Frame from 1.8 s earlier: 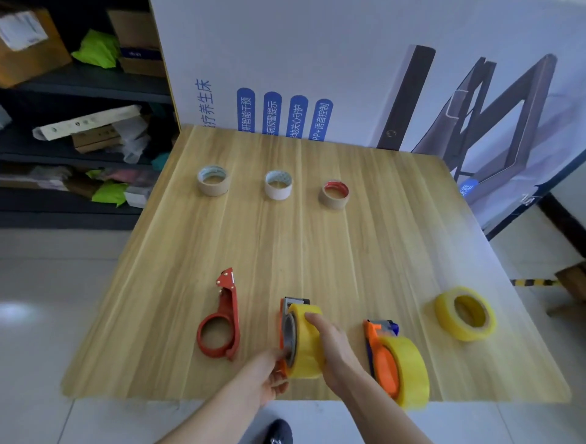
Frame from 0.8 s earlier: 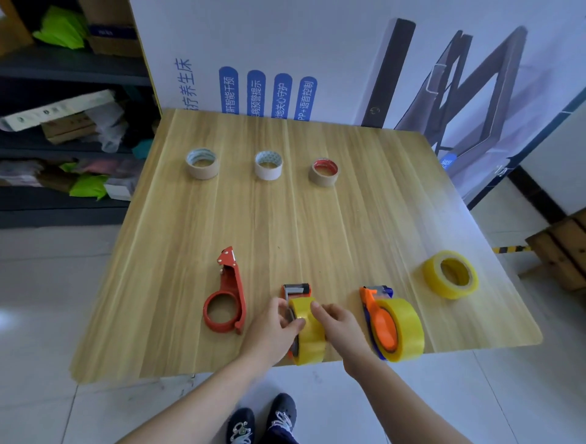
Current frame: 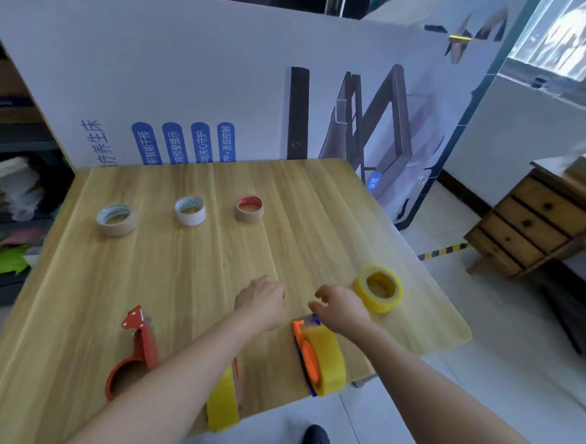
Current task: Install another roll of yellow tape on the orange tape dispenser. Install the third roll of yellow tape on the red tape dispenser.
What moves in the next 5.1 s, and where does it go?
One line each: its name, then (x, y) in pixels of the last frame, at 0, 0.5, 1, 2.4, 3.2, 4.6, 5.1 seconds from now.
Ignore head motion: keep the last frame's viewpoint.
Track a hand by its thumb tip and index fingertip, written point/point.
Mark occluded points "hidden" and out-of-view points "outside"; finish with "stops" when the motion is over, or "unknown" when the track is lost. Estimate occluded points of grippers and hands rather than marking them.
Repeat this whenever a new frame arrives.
yellow tape roll: (377, 289) (378, 286) (373, 281) (110, 221) (106, 203) outside outside
left hand: (282, 303)/(280, 294) (366, 284)/(354, 276) (358, 268)/(357, 254) (89, 195)/(81, 160) (75, 169)/(79, 146) outside outside
right hand: (310, 299)/(316, 292) (384, 285)/(390, 280) (384, 278)/(383, 269) (107, 200)/(108, 210) (123, 196)/(123, 185) outside outside

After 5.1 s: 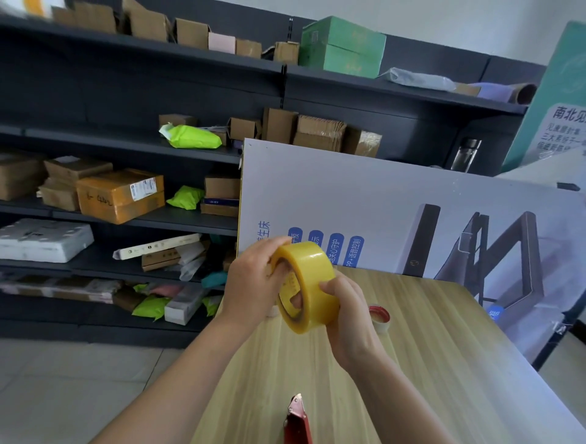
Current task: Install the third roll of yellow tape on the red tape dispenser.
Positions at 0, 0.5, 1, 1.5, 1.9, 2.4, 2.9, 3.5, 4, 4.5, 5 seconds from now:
yellow tape roll: (305, 287) (311, 287) (308, 288) (314, 284) (311, 289) (318, 302) (316, 319) (325, 348) (308, 355) (299, 393) outside
red tape dispenser: (297, 424) (297, 424) (297, 424) (297, 424) (297, 424) (297, 424) (297, 424) (297, 424) (297, 424) (297, 424) outside
left hand: (288, 255)/(290, 239) (301, 260)/(308, 237) (291, 257)/(296, 239) (300, 253)/(304, 233) (295, 257)/(303, 238) (320, 281)/(324, 276) (299, 272)/(302, 278) (312, 305)/(321, 306) (295, 305)/(300, 311) (284, 355)/(287, 357) outside/(284, 436)
right hand: (317, 287)/(301, 286) (319, 281)/(304, 286) (322, 292)/(303, 285) (331, 286)/(316, 268) (321, 289)/(299, 281) (310, 294)/(302, 282) (318, 286)/(315, 297) (329, 306)/(323, 314) (303, 325)/(305, 313) (293, 366)/(293, 356) (301, 440)/outside

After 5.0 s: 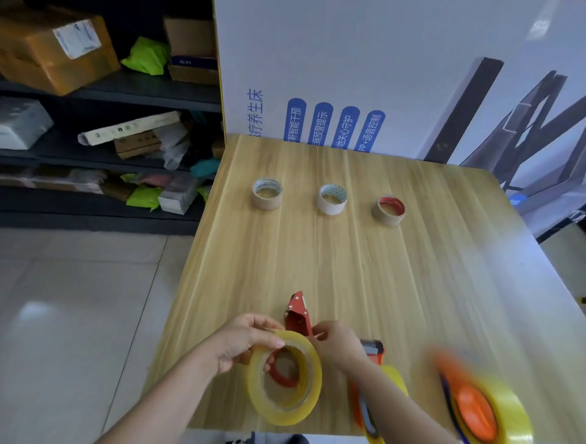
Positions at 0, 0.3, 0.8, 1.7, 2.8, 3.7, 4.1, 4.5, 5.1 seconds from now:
yellow tape roll: (285, 377) (273, 375) (295, 361) (285, 332) (284, 229) (272, 246) (271, 259) (275, 252) (278, 240)
red tape dispenser: (295, 337) (305, 336) (312, 331) (304, 303) hidden hidden hidden hidden hidden
left hand: (282, 350)/(283, 335) (280, 348)/(281, 334) (296, 339)/(294, 325) (265, 299)/(285, 306) (273, 192)/(267, 170) (235, 104)/(228, 120) (236, 74)/(229, 97) (219, 46)/(225, 71) outside
right hand: (302, 334)/(309, 335) (316, 326)/(313, 324) (320, 320)/(313, 321) (296, 321)/(307, 309) (275, 225)/(259, 209) (265, 254)/(250, 250) (254, 244)/(249, 253) (253, 235)/(250, 235) (265, 211)/(254, 227)

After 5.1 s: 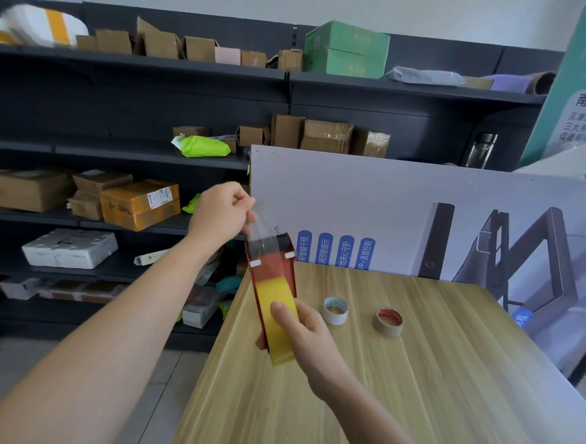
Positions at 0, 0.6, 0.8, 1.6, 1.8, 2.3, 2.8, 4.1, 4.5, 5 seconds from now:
yellow tape roll: (277, 320) (289, 340) (285, 335) (295, 344) (297, 333) (303, 338) (319, 316) (336, 326) (327, 360) (287, 426)
red tape dispenser: (272, 282) (280, 302) (276, 297) (284, 308) (285, 295) (287, 303) (302, 295) (320, 309) (313, 345) (280, 415)
left hand: (250, 196)/(252, 206) (257, 194)/(259, 206) (245, 185)/(247, 195) (251, 181)/(253, 191) (234, 176)/(238, 188) (230, 191)/(231, 201) (246, 261)/(254, 260) (307, 333)/(315, 337) (293, 363)/(312, 375) (268, 443)/outside
right hand: (270, 300)/(265, 313) (283, 304)/(275, 330) (276, 315)/(270, 328) (290, 307)/(283, 336) (289, 308)/(282, 327) (305, 321)/(302, 325) (339, 287)/(318, 316) (349, 293)/(326, 304) (337, 323)/(317, 335) (297, 386)/(278, 400)

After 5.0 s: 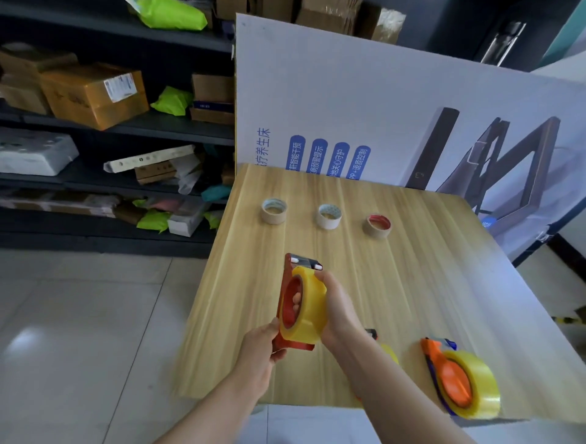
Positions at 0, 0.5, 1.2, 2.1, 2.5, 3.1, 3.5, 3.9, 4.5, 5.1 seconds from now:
yellow tape roll: (303, 306) (289, 357) (287, 363) (293, 359) (298, 360) (296, 308) (292, 286) (289, 287) (293, 291) (294, 318)
red tape dispenser: (294, 298) (284, 352) (283, 357) (286, 354) (288, 353) (280, 297) (271, 273) (267, 275) (275, 282) (282, 313)
left hand: (282, 320)/(292, 325) (277, 384)/(283, 384) (270, 390)/(272, 409) (252, 365)/(251, 344) (258, 360)/(267, 358) (249, 292)/(223, 268) (245, 273)/(251, 267) (233, 259)/(237, 262) (256, 307)/(257, 294) (269, 343)/(280, 340)
right hand: (312, 275)/(294, 286) (296, 328)/(282, 342) (290, 335)/(279, 350) (296, 328)/(288, 346) (302, 326)/(303, 342) (307, 281)/(299, 292) (306, 264)/(293, 273) (301, 263)/(290, 275) (304, 265)/(294, 273) (303, 287)/(295, 299)

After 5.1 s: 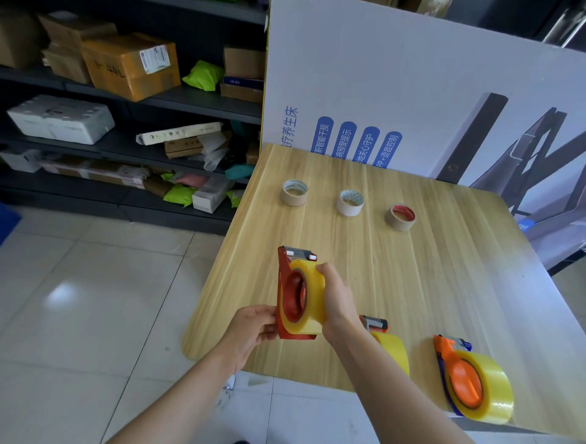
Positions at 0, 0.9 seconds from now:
yellow tape roll: (303, 297) (287, 341)
red tape dispenser: (292, 291) (286, 335)
left hand: (277, 319)/(288, 317) (275, 342)/(272, 373)
right hand: (316, 267)/(307, 279) (293, 309)/(283, 328)

